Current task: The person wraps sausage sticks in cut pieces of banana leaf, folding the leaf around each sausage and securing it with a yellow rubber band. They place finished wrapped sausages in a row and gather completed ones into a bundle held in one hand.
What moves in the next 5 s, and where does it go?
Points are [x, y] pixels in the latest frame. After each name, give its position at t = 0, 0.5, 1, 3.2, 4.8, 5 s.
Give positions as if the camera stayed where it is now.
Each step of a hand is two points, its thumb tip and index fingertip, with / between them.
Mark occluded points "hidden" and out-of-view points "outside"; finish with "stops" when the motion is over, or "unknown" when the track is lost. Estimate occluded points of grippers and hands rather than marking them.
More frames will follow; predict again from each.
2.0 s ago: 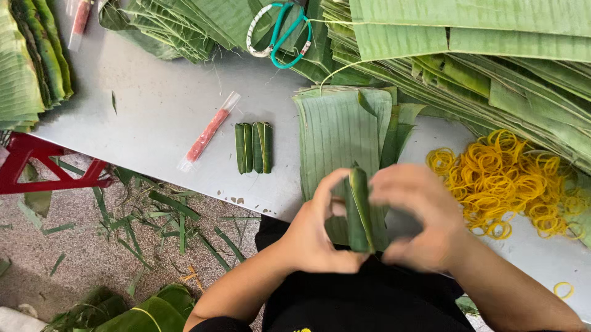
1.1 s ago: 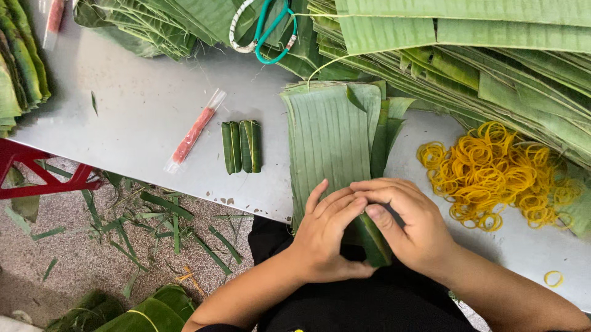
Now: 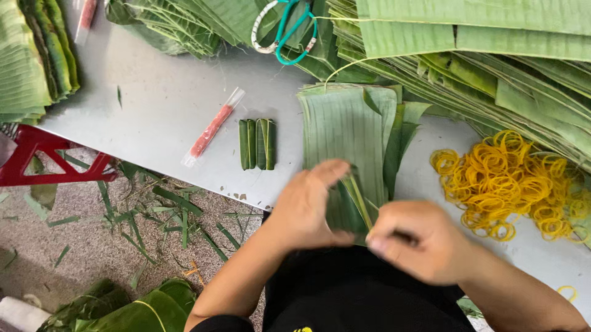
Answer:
banana leaf wrapped roll: [352, 203] [347, 200] [347, 220] [295, 156] stops
yellow rubber band: [360, 203] [339, 200] [374, 191] [300, 155] stops
bunch of plastic-wrapped sausages: hidden hidden hidden outside [161, 164] [171, 138]
pale banana leaf piece: hidden hidden hidden hidden [143, 55] [235, 101]
large banana leaf sheet: [485, 14] [485, 14] [485, 14] [485, 14] hidden [555, 23]
left hand: [353, 236]/[341, 165] [341, 236]/[349, 160] [366, 239]/[324, 203] outside [143, 60]/[159, 42] [264, 135]/[257, 117]
right hand: [379, 238]/[381, 238] [354, 246]/[358, 231] [386, 197]/[366, 160] [396, 206]/[392, 195] unknown

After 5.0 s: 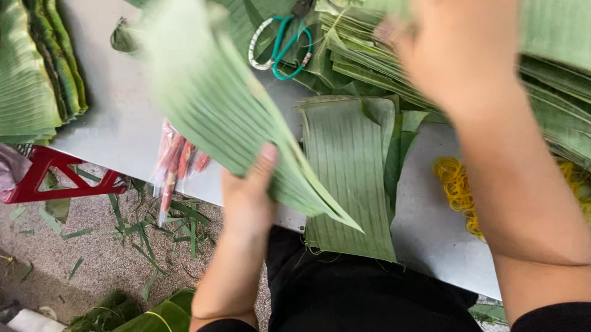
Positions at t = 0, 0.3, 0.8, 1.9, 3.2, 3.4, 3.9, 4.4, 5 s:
bunch of plastic-wrapped sausages: [174, 161] [174, 161] [174, 161] [174, 161] [182, 142] [184, 138] [185, 134] [171, 149] [171, 149]
pink sausage stick in plastic: hidden hidden hidden hidden hidden hidden hidden [343, 201] [346, 213]
pink sausage stick in plastic: [203, 159] [203, 159] [203, 159] [203, 159] [203, 159] [203, 159] [217, 144] stops
pale banana leaf piece: [235, 115] [283, 141] [341, 196] [337, 249] [308, 176] stops
small dark green banana leaf piece: hidden hidden hidden [339, 244] [339, 181] stops
large banana leaf sheet: [549, 28] [517, 37] stops
left hand: [265, 148]/[258, 129] [298, 161]/[308, 149] [341, 181]/[358, 177] [370, 208]/[377, 205] [181, 133]/[173, 129] [188, 140]/[185, 138] [204, 143]/[190, 138] [347, 206]/[354, 185] [343, 226]/[349, 200]
right hand: [376, 47]/[404, 8] [364, 149]/[367, 144] [362, 197]/[368, 166] [369, 239]/[371, 204] [365, 220]/[335, 209] [362, 225]/[335, 214] [347, 247]/[335, 215] [370, 217]/[360, 197] [366, 228]/[363, 202]

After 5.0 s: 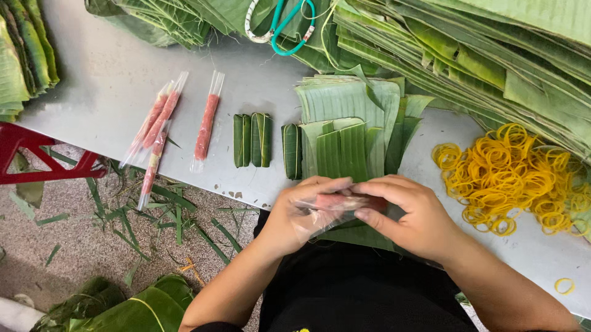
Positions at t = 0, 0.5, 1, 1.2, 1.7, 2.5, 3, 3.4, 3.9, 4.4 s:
pale banana leaf piece: [310, 159] [310, 159] [310, 159] [310, 159] [310, 159] [310, 159] [310, 159] [344, 185] [356, 225] [363, 227]
small dark green banana leaf piece: [342, 161] [342, 161] [342, 161] [342, 161] [342, 161] [342, 164] [341, 149] [332, 144] [344, 189] [348, 186]
left hand: [338, 214]/[345, 188] [333, 202]/[334, 199] [320, 210]/[321, 195] [314, 213]/[316, 203] [330, 204]/[322, 202] [334, 195]/[328, 183] [332, 174]/[331, 155] [342, 237]/[343, 224] [341, 251]/[344, 229] [342, 249]/[352, 211]
right hand: [360, 216]/[359, 189] [357, 216]/[350, 194] [368, 219]/[358, 198] [374, 210]/[366, 209] [361, 211]/[364, 199] [354, 196]/[352, 178] [348, 173]/[347, 153] [356, 166]/[343, 144] [372, 254]/[350, 195] [374, 255]/[351, 194]

